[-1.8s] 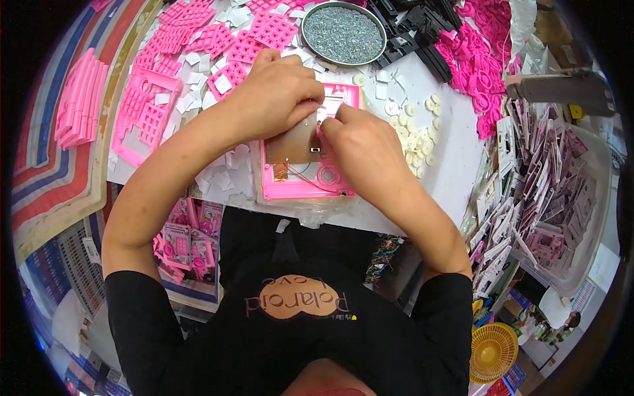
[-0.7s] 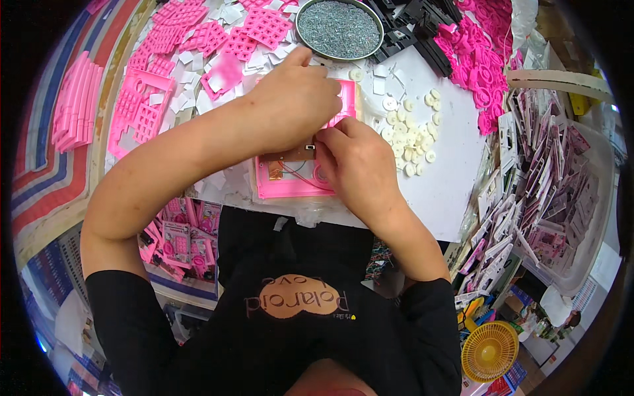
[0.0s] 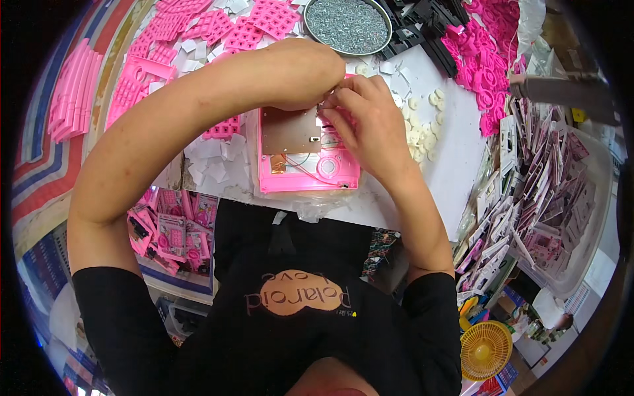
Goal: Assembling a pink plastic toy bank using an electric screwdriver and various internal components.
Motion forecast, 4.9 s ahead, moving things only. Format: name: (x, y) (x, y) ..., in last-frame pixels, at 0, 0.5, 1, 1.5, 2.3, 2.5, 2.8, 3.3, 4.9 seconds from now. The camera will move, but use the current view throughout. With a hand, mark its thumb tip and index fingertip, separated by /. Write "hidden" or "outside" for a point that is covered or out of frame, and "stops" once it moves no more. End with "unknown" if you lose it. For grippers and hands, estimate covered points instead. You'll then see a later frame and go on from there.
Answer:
black plastic mechanism: hidden hidden hidden hidden hidden hidden hidden (443, 102) (298, 133)
thin colored wires: hidden hidden (274, 93) (305, 87) (295, 96) (293, 98) (300, 99) (292, 97) hidden
left hand: (315, 92)/(307, 88) (314, 98)/(312, 93) (280, 41)/(279, 27) (301, 91)/(297, 85) (289, 109)/(291, 102) (284, 106)/(282, 102) (290, 106)/(290, 101) (282, 104)/(282, 98) (284, 112)/(282, 106)
right hand: (331, 110)/(336, 105) (334, 137)/(330, 120) (330, 137)/(324, 114) (315, 91)/(314, 81) (395, 126)/(389, 104) (449, 52)/(450, 52) outside (442, 126)/(452, 91) (327, 149)/(300, 112)

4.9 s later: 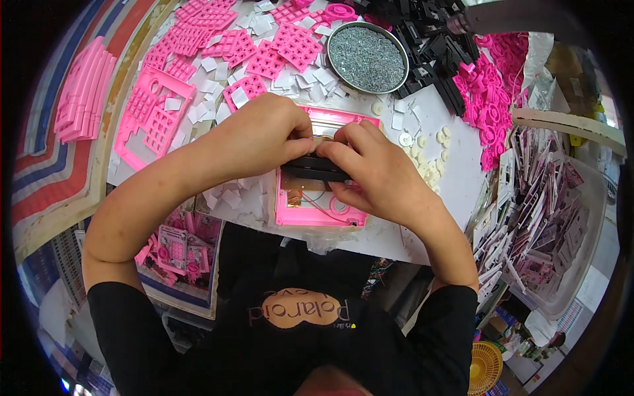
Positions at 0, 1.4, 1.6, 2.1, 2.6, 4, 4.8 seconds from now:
gray electric screwdriver: (515, 17) (515, 17) (515, 17) (515, 17) (515, 17) (515, 17) (531, 120)
thin colored wires: hidden hidden (321, 140) hidden hidden hidden (288, 138)
left hand: (304, 147)/(302, 139) (304, 150)/(298, 143) (307, 149)/(305, 141) (299, 155)/(294, 148) (300, 155)/(291, 150) (303, 139)/(300, 133) (381, 78)/(381, 69)
right hand: (342, 186)/(322, 150) (342, 186)/(324, 154) (341, 187)/(322, 157) (340, 184)/(323, 161) (343, 185)/(320, 161) (367, 190)/(357, 155) (514, 106)/(513, 65)

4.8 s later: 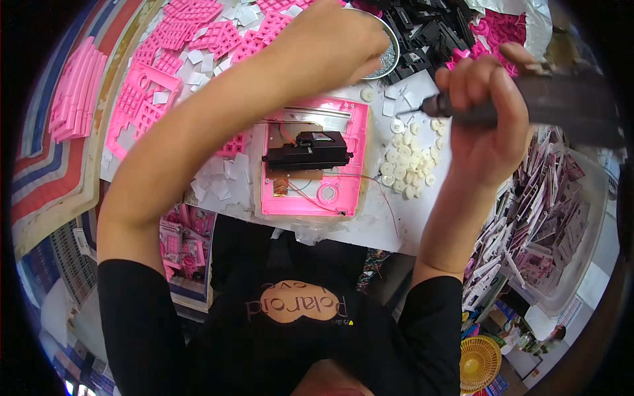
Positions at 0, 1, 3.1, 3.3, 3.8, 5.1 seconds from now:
black plastic mechanism: (308, 152) (307, 156) (318, 112) (319, 112) (287, 111) (344, 111)
gray electric screwdriver: (530, 102) (476, 186) (539, 94) (539, 94) (518, 78) (512, 173)
left hand: (369, 62)/(369, 53) (295, 175)/(289, 144) (298, 162)/(297, 108) (300, 161)/(300, 108) (347, 44)/(346, 44) (327, 142)/(330, 124)
right hand: (510, 82)/(506, 39) (344, 170)/(364, 123) (337, 124)/(349, 104) (338, 133)/(345, 110) (563, 141)/outside (418, 124)/(445, 84)

